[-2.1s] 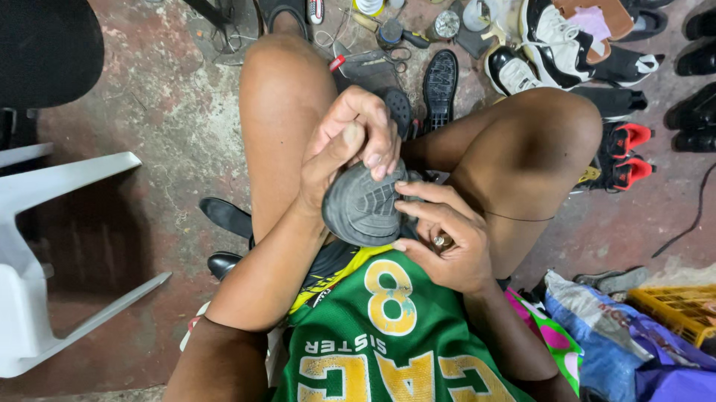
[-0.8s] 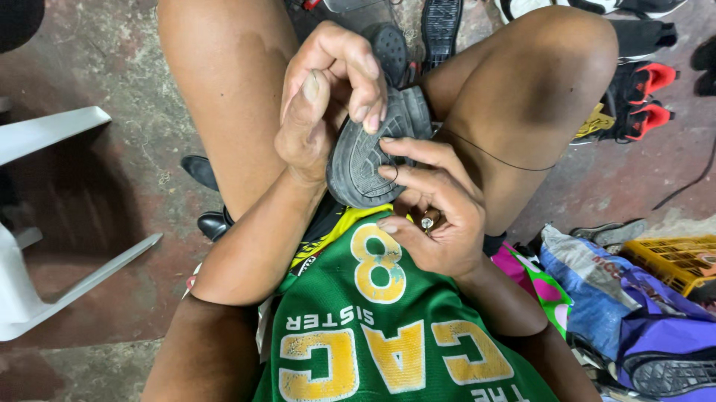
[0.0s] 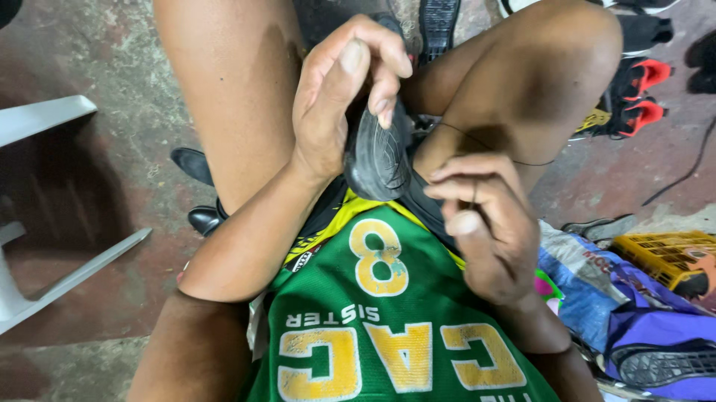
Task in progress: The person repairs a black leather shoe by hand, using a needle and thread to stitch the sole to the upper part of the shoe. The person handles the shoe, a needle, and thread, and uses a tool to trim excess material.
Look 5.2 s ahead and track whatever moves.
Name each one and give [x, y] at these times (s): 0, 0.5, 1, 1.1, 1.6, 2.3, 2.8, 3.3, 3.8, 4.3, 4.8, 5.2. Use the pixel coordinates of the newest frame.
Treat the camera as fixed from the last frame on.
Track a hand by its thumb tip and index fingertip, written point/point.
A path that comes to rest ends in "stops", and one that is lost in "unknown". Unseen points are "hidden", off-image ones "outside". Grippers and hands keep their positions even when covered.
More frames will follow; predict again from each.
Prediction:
black leather shoe: [378, 154] [418, 160] [448, 188] [447, 198] [462, 212] [464, 194] [474, 155] [481, 163] [477, 157] [465, 156] [450, 161] [453, 175]
stitching awl: [472, 205] [472, 189] [538, 194] [543, 198] [534, 191] [544, 209] [540, 199] [541, 207] [547, 205] [546, 198] [554, 198] hidden
black thread: [475, 141] [531, 168] hidden hidden hidden hidden hidden hidden hidden hidden [450, 124] [455, 127]
left hand: [354, 53]/[397, 79] [427, 62]/[435, 86] [470, 171]/[469, 148] [473, 175]/[465, 159] [489, 186]/[466, 174] [482, 210]/[491, 162] [473, 171]/[495, 120] [479, 181]/[483, 147] [483, 193]/[477, 150] [467, 184]/[459, 144] [444, 183]/[430, 140] [400, 215]/[420, 101]
right hand: [457, 210]/[437, 193] [411, 188]/[441, 145] [480, 208]/[495, 164] [487, 211]/[500, 169] [516, 193]/[499, 185] [482, 223]/[501, 179] [467, 186]/[506, 148] [469, 192]/[510, 161] [501, 200]/[524, 178] [515, 192]/[536, 175] [535, 191]/[551, 171] [553, 201]/[571, 172]

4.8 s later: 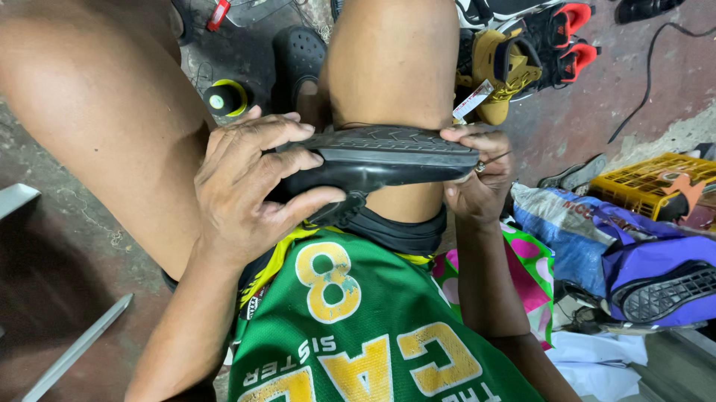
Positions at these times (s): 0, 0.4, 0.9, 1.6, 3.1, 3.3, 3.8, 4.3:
black leather shoe: [356, 165] [366, 177] [343, 33] outside [361, 70] [364, 61] [361, 13] outside
stitching awl: [479, 168] hidden hidden outside [452, 7] [454, 9] [445, 6] outside
black thread: [358, 124] [367, 125] [423, 150] [502, 141] [420, 116] [423, 118] [424, 114] [505, 129]
left hand: [346, 193]/[310, 159] [319, 234]/[285, 125] [209, 69]/outside [167, 46]/[184, 17] [360, 38]/outside [372, 40]/outside [371, 36]/outside [379, 19]/outside
right hand: [459, 165]/[469, 141] [480, 170]/[491, 135] [519, 70]/[556, 12] outside [390, 8]/outside [398, 13]/outside [388, 9]/outside [369, 14]/outside

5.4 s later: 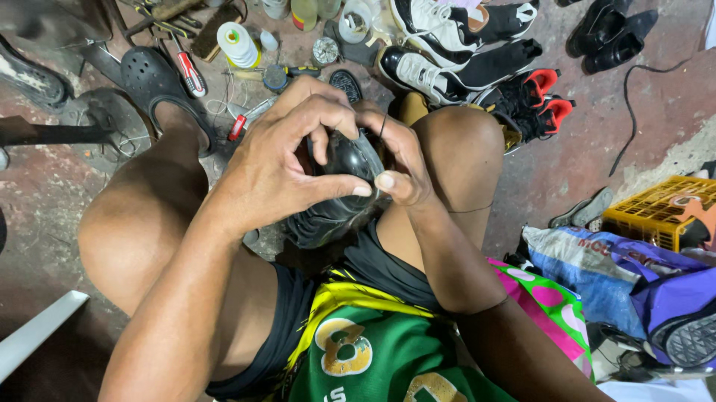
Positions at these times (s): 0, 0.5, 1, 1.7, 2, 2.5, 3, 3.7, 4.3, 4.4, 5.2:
black leather shoe: [339, 179] [339, 184] [345, 166] [332, 201] [331, 172] [319, 188] [317, 199] [311, 206] [309, 201] [309, 197] [310, 180]
stitching awl: [383, 128] [382, 106] [382, 86] [388, 129] [390, 147] [389, 129] [389, 133] [388, 136] [385, 133] [382, 131] [372, 126]
black thread: [468, 211] [468, 207] [471, 207] [469, 211] [468, 211] [471, 205] [466, 209] [350, 130] [461, 205] stops
left hand: [365, 189]/[352, 129] [358, 158]/[351, 109] [364, 187]/[337, 65] [350, 185]/[328, 88] [333, 191]/[316, 83] [293, 214]/[315, 88] [280, 210]/[312, 92] [264, 209]/[316, 104] [272, 215]/[310, 96] [280, 210]/[311, 99] [316, 200]/[295, 79]
right hand: [385, 183]/[344, 126] [378, 145]/[344, 117] [376, 103]/[354, 81] [371, 104]/[351, 103] [381, 107]/[364, 95] [356, 136]/[354, 108] [358, 142]/[352, 119] [368, 148]/[357, 121] [362, 142]/[350, 121] [357, 134]/[348, 118] [345, 122]/[335, 111]

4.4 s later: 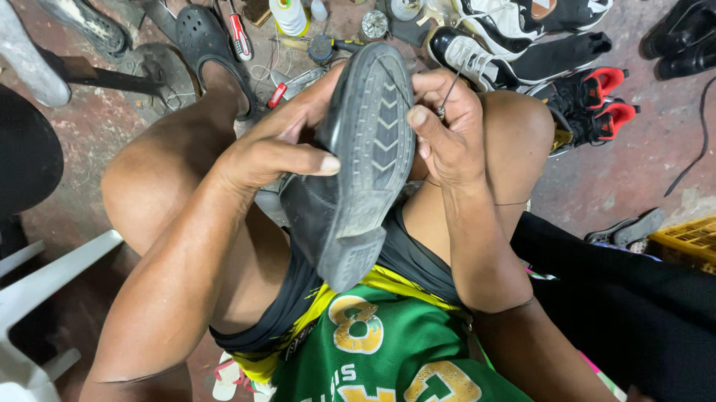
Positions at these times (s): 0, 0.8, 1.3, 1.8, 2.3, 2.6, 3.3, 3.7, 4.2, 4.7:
black leather shoe: [352, 168] [355, 151] [359, 145] [362, 145] [369, 126] [373, 118] [326, 121] [274, 150] [176, 160] [116, 154]
stitching awl: [441, 111] [429, 104] [430, 104] [434, 107] [437, 103] [438, 103] [392, 128] [366, 142] [283, 194] [212, 169]
black thread: [510, 204] [506, 205] [508, 205] [513, 208] [516, 208] [517, 207] [491, 213] [475, 216] [406, 227] [340, 237]
left hand: [325, 175]/[373, 63] [359, 172]/[361, 39] [361, 175]/[366, 39] [367, 178]/[376, 42] [373, 176]/[389, 41] [367, 177]/[393, 46] [336, 159]/[299, 15] [280, 132]/[198, 2] [134, 119]/[52, 30] [93, 283]/[107, 258]
right hand: [414, 109]/[405, 91] [402, 95]/[392, 82] [403, 97]/[394, 83] [407, 99]/[398, 83] [408, 96]/[401, 74] [410, 95]/[404, 79] [379, 102]/[371, 76] [331, 149]/[327, 100] [249, 215]/[231, 128] [179, 209]/[177, 111]

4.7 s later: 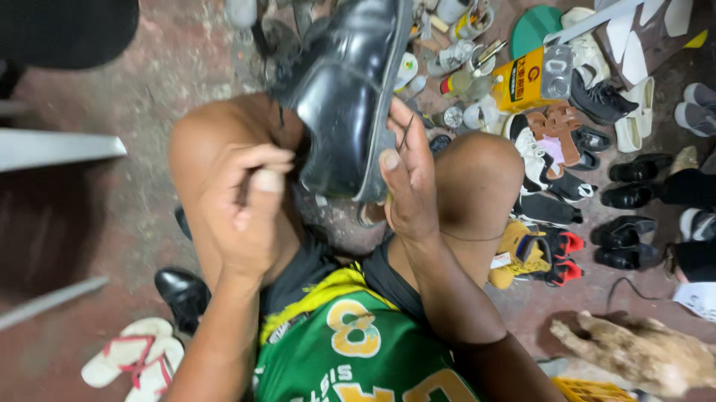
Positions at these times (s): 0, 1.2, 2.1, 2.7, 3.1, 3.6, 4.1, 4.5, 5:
black leather shoe: [347, 95] [270, 120] [276, 127] [320, 189] [292, 221] [263, 206] [248, 202] stops
stitching awl: [401, 145] [376, 190] [416, 171] [413, 182] [411, 189] [401, 179] [392, 179] [388, 178] [377, 175]
black thread: [470, 239] [350, 141] [372, 143] [489, 237] [347, 133] [328, 146] [347, 134] [344, 135] [338, 137]
left hand: [270, 168]/[277, 157] [292, 192]/[276, 183] [295, 227]/[280, 226] [302, 287]/[305, 246] [227, 282]/[263, 215] [243, 270]/[230, 197] [248, 266]/[234, 201] [252, 266]/[237, 203] [242, 264]/[228, 202]
right hand: [389, 155]/[384, 96] [378, 181]/[352, 175] [422, 142]/[410, 139] [386, 163]/[383, 120] [384, 228]/[375, 174] [396, 200]/[369, 171] [386, 187]/[364, 166] [383, 185]/[364, 168] [381, 180]/[358, 168]

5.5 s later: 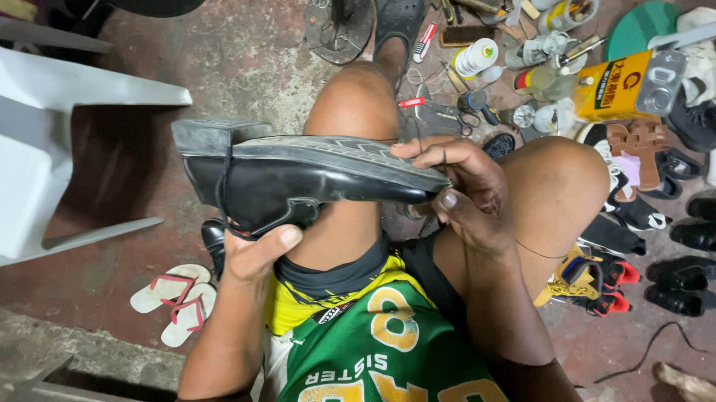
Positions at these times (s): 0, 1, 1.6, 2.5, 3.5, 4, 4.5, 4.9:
black leather shoe: [302, 176] [298, 177] [409, 198] [471, 220] [469, 249] [456, 259] [438, 242] [446, 226]
stitching awl: [447, 179] [454, 179] [517, 216] hidden hidden hidden [483, 194] hidden
black thread: [414, 128] [424, 127] [487, 182] [592, 272] [575, 279] [561, 286] [553, 286] [563, 277]
left hand: [290, 236]/[291, 180] [318, 239]/[314, 190] [337, 155]/[376, 129] [412, 206]/[422, 178] [501, 234]/[518, 182] [484, 203]/[504, 164] [458, 184]/[459, 160] [475, 186]/[478, 169]
right hand: [442, 193]/[423, 163] [438, 198]/[435, 156] [504, 302]/[484, 152] [548, 235]/[487, 150] [511, 223]/[469, 180] [485, 222]/[471, 167] [464, 206]/[469, 186] [471, 232]/[488, 176]

